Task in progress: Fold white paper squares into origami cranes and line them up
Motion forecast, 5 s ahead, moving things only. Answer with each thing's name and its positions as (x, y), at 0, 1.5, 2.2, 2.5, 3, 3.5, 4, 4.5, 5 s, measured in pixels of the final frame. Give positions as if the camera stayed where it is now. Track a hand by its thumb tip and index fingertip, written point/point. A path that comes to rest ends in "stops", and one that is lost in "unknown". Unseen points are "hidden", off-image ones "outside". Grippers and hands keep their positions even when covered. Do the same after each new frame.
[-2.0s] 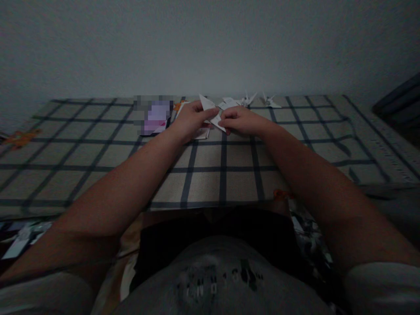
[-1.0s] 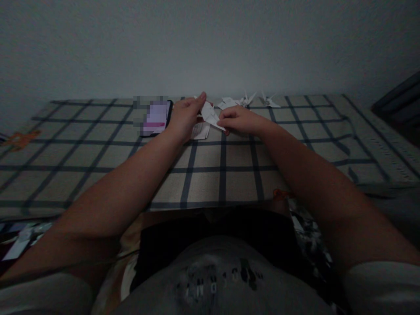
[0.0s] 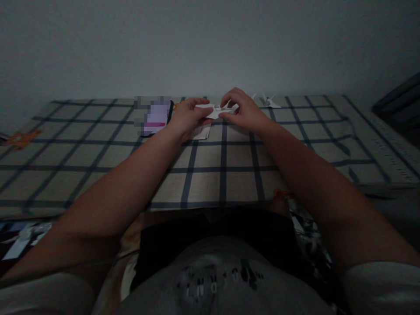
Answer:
left hand: (212, 111)/(208, 103) (212, 118)/(215, 105) (216, 122)/(212, 95) (216, 119)/(212, 93) (213, 118)/(210, 93) (214, 118)/(210, 95) (215, 115)/(210, 94) (214, 110)/(207, 89) (216, 113)/(208, 90)
right hand: (218, 117)/(220, 109) (218, 117)/(220, 112) (219, 117)/(218, 115) (219, 115)/(218, 113) (220, 115)/(219, 112) (220, 115)/(218, 107) (216, 115)/(221, 108) (215, 111)/(219, 114) (218, 120)/(221, 122)

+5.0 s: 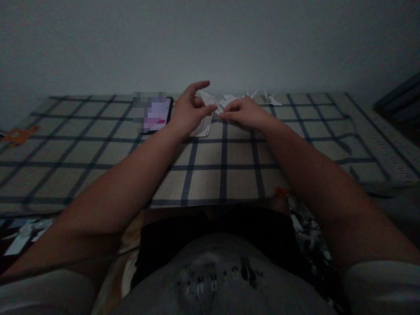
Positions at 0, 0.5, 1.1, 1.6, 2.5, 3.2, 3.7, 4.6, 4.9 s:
left hand: (216, 110)/(209, 87) (217, 111)/(209, 88) (216, 111)/(209, 88) (216, 111)/(208, 85) (216, 113)/(210, 87) (218, 119)/(215, 97) (217, 117)/(211, 90) (216, 107)/(212, 93) (219, 117)/(219, 101)

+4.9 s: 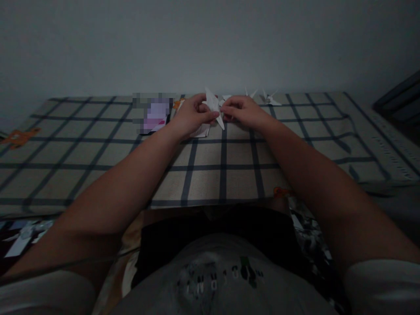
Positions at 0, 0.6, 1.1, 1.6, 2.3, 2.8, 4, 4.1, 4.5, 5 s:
left hand: (219, 117)/(218, 102) (221, 114)/(216, 112) (218, 113)/(215, 107) (215, 109)/(210, 106) (221, 106)/(215, 110) (218, 107)/(212, 111) (215, 108)/(215, 101) (215, 107)/(214, 101) (218, 101)/(213, 102) (217, 103)/(210, 106)
right hand: (219, 110)/(223, 116) (219, 112)/(223, 113) (220, 116)/(223, 111) (217, 114)/(224, 111) (217, 115)/(220, 112) (216, 106)/(223, 104) (219, 108)/(218, 102) (218, 107)/(219, 102) (219, 102)/(220, 104) (216, 101)/(218, 106)

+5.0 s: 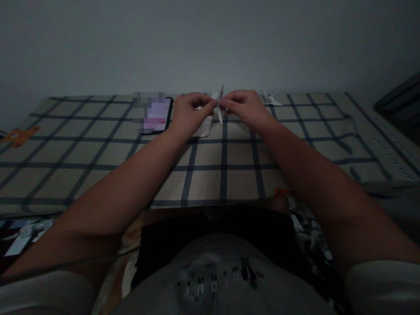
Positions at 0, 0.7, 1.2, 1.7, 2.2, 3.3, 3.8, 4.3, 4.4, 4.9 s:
left hand: (217, 102)/(211, 106) (219, 108)/(211, 109) (219, 106)/(210, 106) (219, 104)/(213, 99) (221, 103)/(214, 93) (217, 104)/(206, 88) (216, 108)/(207, 90) stops
right hand: (216, 101)/(218, 105) (214, 104)/(220, 102) (214, 105)/(222, 104) (218, 107)/(224, 106) (215, 106)/(225, 104) (215, 104)/(219, 111) (215, 105)/(220, 112) (218, 108)/(222, 109) stops

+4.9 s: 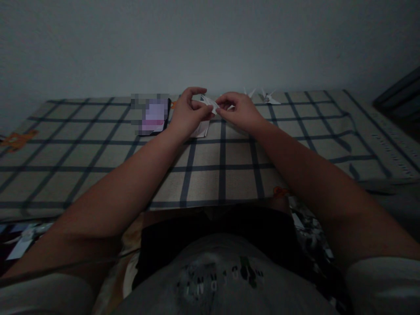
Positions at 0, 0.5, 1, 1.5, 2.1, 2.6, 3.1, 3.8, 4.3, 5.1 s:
left hand: (213, 110)/(206, 93) (210, 98)/(199, 85) (219, 106)/(205, 81) (216, 103)/(203, 84) (217, 104)/(204, 104) (215, 113)/(212, 108) (214, 108)/(212, 104) (216, 101)/(211, 105) stops
right hand: (215, 110)/(215, 109) (211, 109)/(211, 112) (216, 97)/(215, 100) (214, 99)/(217, 102) (217, 102)/(217, 101) (216, 112)/(217, 106) (214, 107)/(216, 103) (214, 106)/(211, 101) (214, 106)/(214, 107) (214, 108)/(215, 106)

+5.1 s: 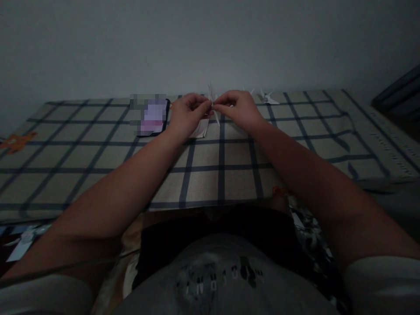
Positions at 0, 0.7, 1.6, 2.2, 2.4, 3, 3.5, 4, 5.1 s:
left hand: (215, 102)/(208, 106) (212, 104)/(204, 92) (214, 106)/(209, 103) (216, 101)/(209, 106) (214, 104)/(209, 106) (214, 106)/(206, 104) (215, 103)/(204, 93) (220, 104)/(213, 110) (220, 107)/(212, 114)
right hand: (213, 108)/(214, 107) (212, 105)/(214, 99) (214, 107)/(211, 101) (212, 101)/(215, 106) (211, 101)/(214, 103) (210, 103)/(219, 100) (210, 104)/(219, 100) (210, 107)/(218, 100) (214, 101)/(222, 100)

